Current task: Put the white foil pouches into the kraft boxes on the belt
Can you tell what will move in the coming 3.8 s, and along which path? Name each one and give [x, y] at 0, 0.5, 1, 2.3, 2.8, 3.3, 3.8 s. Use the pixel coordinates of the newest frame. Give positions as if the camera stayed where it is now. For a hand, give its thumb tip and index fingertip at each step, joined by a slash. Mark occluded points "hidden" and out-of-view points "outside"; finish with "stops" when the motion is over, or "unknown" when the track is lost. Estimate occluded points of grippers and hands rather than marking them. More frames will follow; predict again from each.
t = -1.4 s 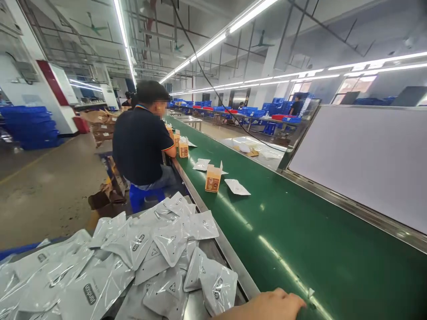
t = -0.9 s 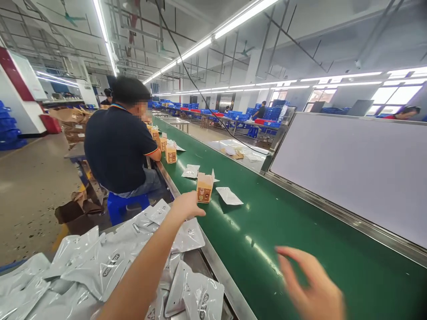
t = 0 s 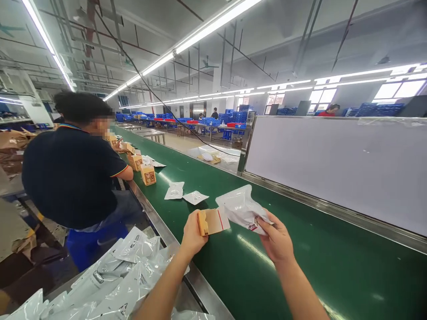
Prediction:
kraft box with open flaps: [200, 226] [226, 256] [241, 271] hidden hidden hidden hidden
white foil pouch: [242, 208] [242, 256] hidden hidden hidden hidden hidden
kraft box with open flaps: [148, 175] [148, 175] [148, 175] [148, 175] [166, 193] [205, 229] [251, 282]
white foil pouch: [195, 197] [195, 197] [195, 197] [195, 197] [239, 228] [241, 232] [271, 290]
right hand: [255, 216]/[247, 212] [245, 270]/[230, 251] [255, 309]/[242, 282] [248, 245]/[247, 230] [248, 240]/[248, 233] [253, 245]/[247, 232] [253, 302]/[234, 260]

